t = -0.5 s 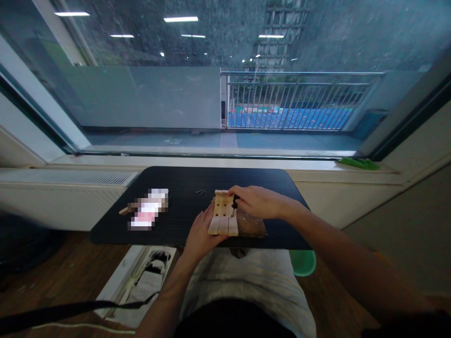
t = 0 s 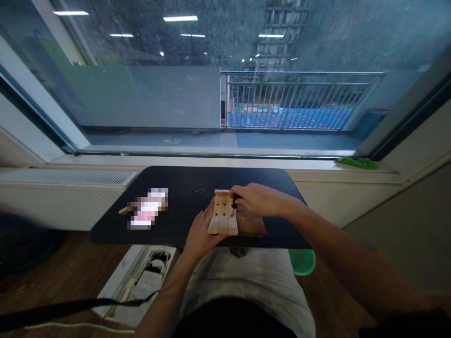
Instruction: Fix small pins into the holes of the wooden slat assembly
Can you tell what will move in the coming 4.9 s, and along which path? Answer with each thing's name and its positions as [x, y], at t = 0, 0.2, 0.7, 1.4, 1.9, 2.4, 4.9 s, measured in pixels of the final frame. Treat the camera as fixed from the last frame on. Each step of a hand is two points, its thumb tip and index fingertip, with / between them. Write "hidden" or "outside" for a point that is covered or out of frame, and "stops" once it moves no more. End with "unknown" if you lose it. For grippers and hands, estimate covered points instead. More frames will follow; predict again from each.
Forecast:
black-handled screwdriver: [235, 201] [235, 200] [235, 200] [236, 196] [240, 186] [239, 218] [388, 285]
left hand: [227, 232]/[219, 203] [227, 232]/[219, 203] [228, 232]/[219, 203] [227, 232]/[218, 202] [226, 234]/[217, 203] [228, 234]/[218, 204] [202, 209]/[209, 207]
right hand: [235, 202]/[231, 201] [236, 201]/[232, 200] [233, 199]/[233, 200] [228, 200]/[236, 201] [235, 197]/[230, 194] [243, 222]/[229, 219] [363, 265]/[356, 265]

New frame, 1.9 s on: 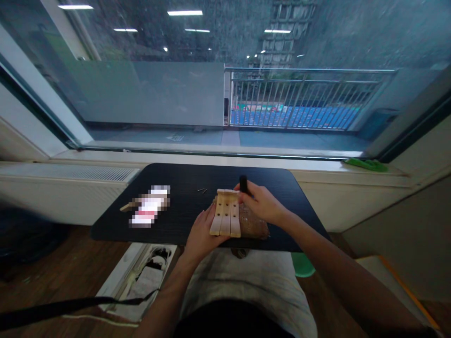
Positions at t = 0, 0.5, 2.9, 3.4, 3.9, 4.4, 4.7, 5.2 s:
black-handled screwdriver: [243, 186] [241, 218] [395, 292] [248, 222] [241, 226] [240, 225] [270, 215] [277, 218]
curved wooden slat with two holes: [142, 201] [142, 201] [142, 201] [142, 201] [142, 201] [142, 201] [147, 200] [135, 192]
left hand: [228, 234]/[219, 202] [229, 234]/[220, 203] [204, 209]/[211, 207] [212, 212]/[218, 208] [213, 217]/[220, 210] [209, 217]/[212, 209] [153, 211]/[155, 206] [125, 207]/[127, 211]
right hand: [238, 197]/[233, 194] [245, 223]/[231, 219] [369, 271]/[360, 270] [250, 223]/[240, 212] [244, 224]/[236, 214] [246, 223]/[234, 215] [268, 216]/[260, 211] [273, 218]/[268, 215]

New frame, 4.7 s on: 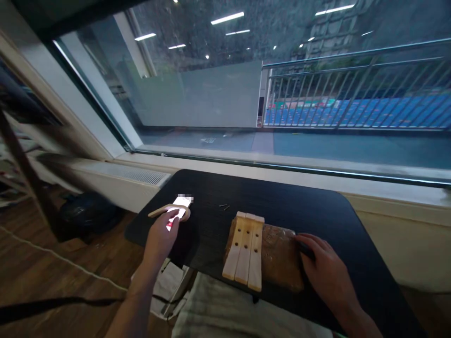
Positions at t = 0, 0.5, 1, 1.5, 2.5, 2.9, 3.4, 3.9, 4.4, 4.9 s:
black-handled screwdriver: [305, 250] [315, 253] [329, 260] [326, 255] [334, 244] [328, 282] [306, 246] [281, 235] [277, 238] [286, 243]
curved wooden slat with two holes: [170, 208] [163, 198] [185, 190] [203, 223] [236, 237] [265, 232] [271, 251] [269, 247] [267, 250] [268, 251]
left hand: [176, 218]/[179, 212] [155, 209]/[156, 212] [180, 206]/[183, 207] [193, 231]/[195, 240] [215, 216]/[212, 205] [246, 199]/[247, 200] [275, 299]/[262, 293] [271, 304]/[278, 299] [266, 314]/[277, 303] [271, 312]/[280, 299]
right hand: [302, 251]/[291, 240] [308, 252]/[301, 245] [321, 259]/[321, 250] [316, 252]/[319, 246] [325, 243]/[324, 241] [302, 270]/[304, 250] [294, 241]/[291, 235] [276, 233]/[271, 225] [275, 237]/[269, 228] [279, 242]/[275, 223]

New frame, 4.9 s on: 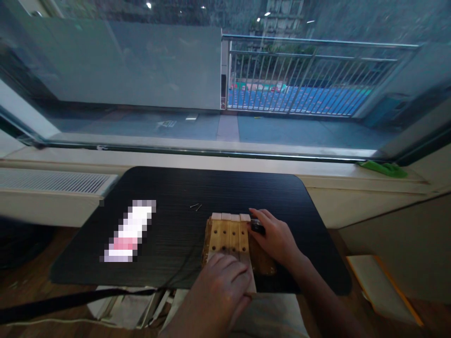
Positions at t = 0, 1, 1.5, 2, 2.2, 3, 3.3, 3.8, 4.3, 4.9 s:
black-handled screwdriver: [257, 226] [288, 246] [295, 249] [288, 249] [287, 249] [282, 250] [285, 235] [262, 220] stops
curved wooden slat with two holes: [245, 245] [245, 255] stops
small metal pin: [194, 206] [195, 204] [233, 221] [237, 229] [235, 228] [236, 229] [237, 229] [241, 232] stops
left hand: [251, 294]/[256, 280] [193, 204]/[194, 204] [225, 224]/[232, 222] [224, 232]/[232, 238] [222, 231]/[231, 236] [233, 230]/[237, 231] [234, 230]/[237, 232] [241, 233]/[242, 231] stops
right hand: [251, 226]/[247, 211] [277, 241]/[275, 233] [286, 236]/[279, 236] [280, 240]/[270, 237] [279, 242]/[268, 238] [276, 242]/[268, 239] [282, 226]/[275, 223] [256, 219]/[257, 214] [256, 221]/[256, 219] [258, 221]/[259, 218]

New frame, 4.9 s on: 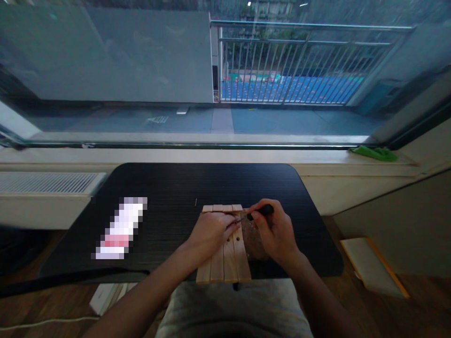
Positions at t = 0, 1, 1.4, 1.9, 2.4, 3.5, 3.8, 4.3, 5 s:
black-handled screwdriver: [259, 212] [250, 208] [249, 208] [249, 208] [246, 205] [241, 203] [242, 207] [244, 209] [242, 212]
left hand: [237, 224]/[237, 224] [238, 229]/[233, 220] [238, 229]/[232, 221] [238, 229]/[233, 220] [238, 230]/[233, 222] [223, 223]/[226, 219] [202, 217]/[203, 208] [208, 220]/[209, 209] [208, 221]/[209, 209]
right hand: [253, 211]/[254, 208] [244, 208]/[243, 207] [243, 210]/[240, 209] [243, 209]/[240, 208] [240, 209]/[238, 208] [242, 207]/[229, 195] [245, 204]/[228, 189] [253, 208]/[234, 194] [248, 209]/[232, 200]

